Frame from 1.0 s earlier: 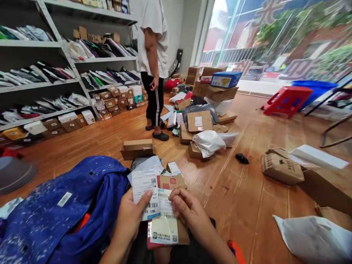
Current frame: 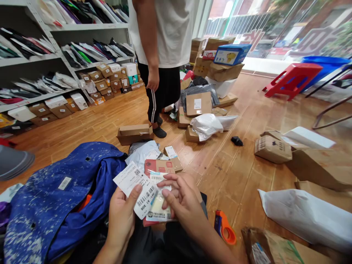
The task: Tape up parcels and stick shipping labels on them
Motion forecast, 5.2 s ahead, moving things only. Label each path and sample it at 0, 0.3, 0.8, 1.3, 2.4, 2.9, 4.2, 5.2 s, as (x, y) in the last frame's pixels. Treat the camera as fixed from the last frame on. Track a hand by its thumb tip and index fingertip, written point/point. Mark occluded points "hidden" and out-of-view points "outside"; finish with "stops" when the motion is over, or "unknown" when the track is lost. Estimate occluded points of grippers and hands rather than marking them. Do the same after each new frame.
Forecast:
white printed shipping label: (136, 189) (141, 186) (149, 211) (147, 207) (169, 237) (165, 238) (160, 191) (162, 191)
left hand: (141, 184)/(135, 174) (142, 184)/(133, 171) (159, 203)/(155, 197) (153, 194)/(150, 190) (151, 241)/(157, 242) (135, 217)/(134, 219) (169, 168)/(162, 152) (170, 168)/(166, 152)
right hand: (160, 189)/(162, 180) (161, 188)/(165, 190) (162, 193)/(157, 198) (165, 194)/(165, 198) (173, 222)/(176, 231) (186, 219)/(185, 231) (167, 197)/(139, 231) (166, 200)/(140, 239)

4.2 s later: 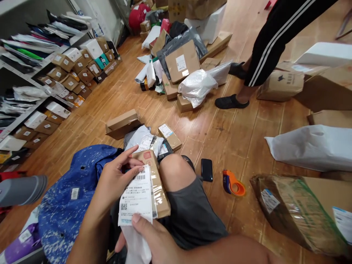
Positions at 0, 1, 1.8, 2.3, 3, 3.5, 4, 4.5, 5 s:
white printed shipping label: (136, 197) (138, 197) (138, 197) (138, 197) (140, 196) (142, 192) (139, 201) (142, 201) (143, 200)
white label backing paper: (136, 245) (137, 240) (136, 243) (139, 246) (142, 250) (154, 242) (143, 255) (149, 253) (154, 256)
left hand: (144, 165)/(138, 146) (145, 164)/(141, 145) (146, 163)/(141, 145) (146, 162)/(142, 146) (146, 166)/(145, 150) (144, 166)/(149, 152) (130, 176)/(131, 165) (126, 218)/(135, 214) (123, 219)/(133, 216)
right hand: (138, 207)/(117, 250) (140, 210)/(120, 257) (141, 209)/(114, 222) unknown

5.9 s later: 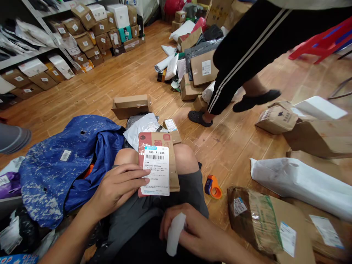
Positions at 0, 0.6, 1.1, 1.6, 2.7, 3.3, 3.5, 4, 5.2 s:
white printed shipping label: (156, 170) (156, 172) (156, 167) (162, 150) (156, 169) (157, 167) (157, 167) (157, 168) (158, 172)
white label backing paper: (175, 233) (198, 213) (190, 167) (182, 152) (186, 186) (183, 146) (175, 145) (170, 145) (166, 156)
left hand: (138, 183)/(150, 181) (137, 185)/(149, 183) (134, 177)/(147, 174) (147, 140)/(155, 138) (138, 182)/(150, 179) (139, 182)/(150, 179) (139, 184)/(150, 181) (138, 183)/(149, 180) (140, 189)/(151, 186)
right hand: (169, 234)/(166, 246) (179, 236)/(188, 201) (176, 167)/(187, 168) (166, 159)/(164, 141) (171, 182)/(166, 178) (173, 148)/(171, 147) (165, 147)/(170, 148) (165, 150)/(171, 152) (169, 151)/(162, 154)

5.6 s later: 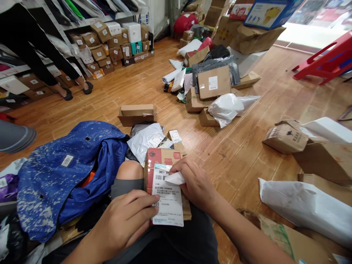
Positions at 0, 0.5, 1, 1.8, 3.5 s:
white label backing paper: (175, 178) (176, 189) (177, 181) (179, 168) hidden
left hand: (147, 215)/(159, 211) (148, 219)/(160, 216) (148, 216)/(160, 213) (148, 214)/(159, 210) (160, 177)/(151, 146)
right hand: (177, 171)/(171, 174) (178, 179)/(171, 181) (176, 178)/(172, 178) (172, 168)/(172, 171) unknown

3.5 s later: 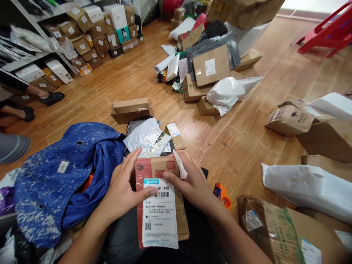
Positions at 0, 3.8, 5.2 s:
flat red and brown cardboard parcel: (161, 199) (95, 146) hidden
left hand: (154, 184)/(141, 150) (78, 166)/(84, 158) unknown

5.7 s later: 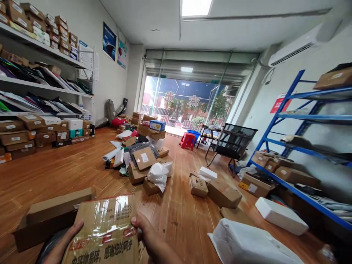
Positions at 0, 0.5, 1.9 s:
flat red and brown cardboard parcel: (105, 235) (89, 244) (91, 249)
right hand: (131, 219)/(123, 217) (121, 223)/(112, 221) (123, 223)/(116, 229)

